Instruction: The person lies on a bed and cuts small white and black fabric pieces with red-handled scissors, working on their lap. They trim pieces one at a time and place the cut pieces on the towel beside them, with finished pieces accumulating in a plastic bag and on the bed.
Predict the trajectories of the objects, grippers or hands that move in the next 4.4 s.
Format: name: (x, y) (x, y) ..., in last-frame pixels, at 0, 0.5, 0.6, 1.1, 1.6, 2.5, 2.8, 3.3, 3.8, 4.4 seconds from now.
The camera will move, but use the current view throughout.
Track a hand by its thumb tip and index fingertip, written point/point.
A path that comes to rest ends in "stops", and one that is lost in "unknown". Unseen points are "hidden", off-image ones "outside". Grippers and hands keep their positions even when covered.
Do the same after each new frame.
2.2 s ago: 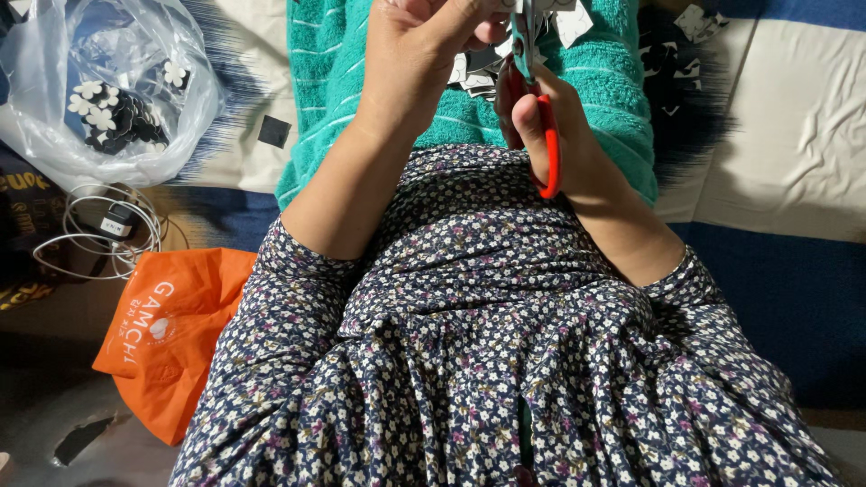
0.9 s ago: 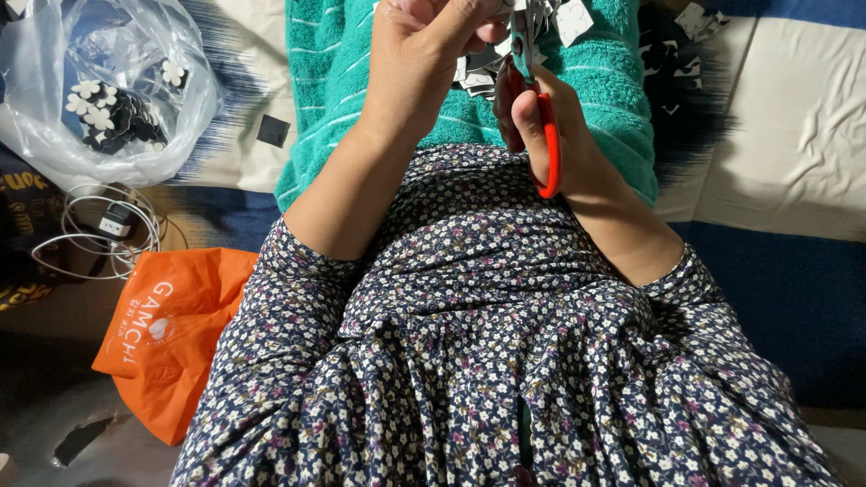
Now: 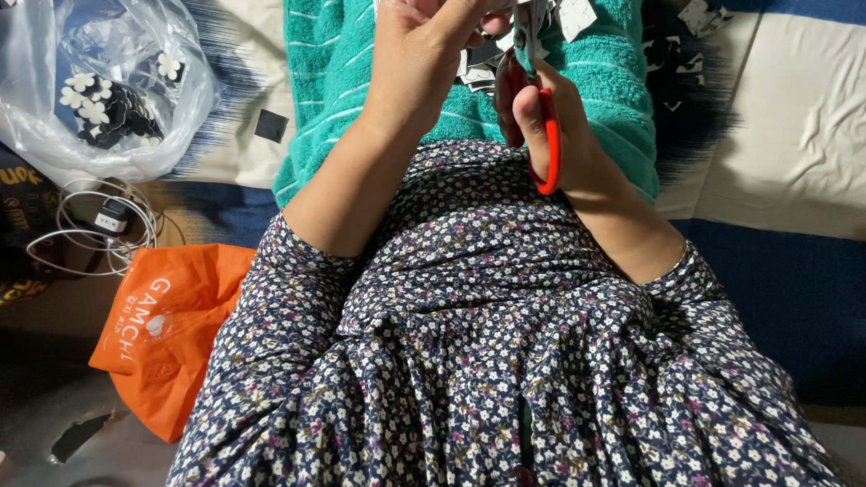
small white fabric piece: (503, 5) (498, 9) (496, 11) (498, 17) (491, 20) (491, 21) (490, 20) (483, 19) stops
left hand: outside/(503, 3) outside/(502, 2) outside/(501, 3) outside/(497, 14) outside/(490, 14) outside/(492, 15) outside/(492, 17) outside/(483, 10) outside/(479, 1) outside/(480, 4)
right hand: (523, 97)/(494, 88) (525, 94)/(496, 85) (525, 98)/(495, 89) (530, 94)/(498, 89) (518, 100)/(506, 106) (522, 103)/(504, 106) (519, 99)/(503, 104) (512, 101)/(509, 113) (509, 94)/(508, 113) (507, 106)/(507, 122)

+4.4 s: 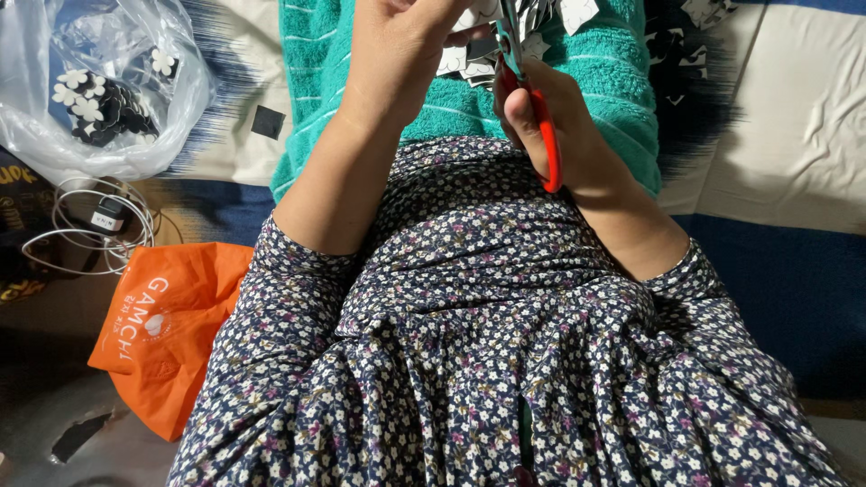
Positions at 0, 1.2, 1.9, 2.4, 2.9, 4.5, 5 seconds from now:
red-handled scissors: (522, 81) (588, 38) (577, 34) (529, 74) (541, 71) stops
small white fabric piece: (480, 11) (510, 28) (505, 13) hidden hidden hidden hidden
left hand: outside (500, 18)/(506, 20) outside/(483, 2) outside outside/(478, 9) unknown
right hand: (507, 101)/(507, 117) (546, 31)/(549, 48) (521, 40)/(525, 31) (497, 109)/(491, 70) (521, 102)/(498, 79) (535, 95)/(508, 95) (524, 82)/(517, 105)

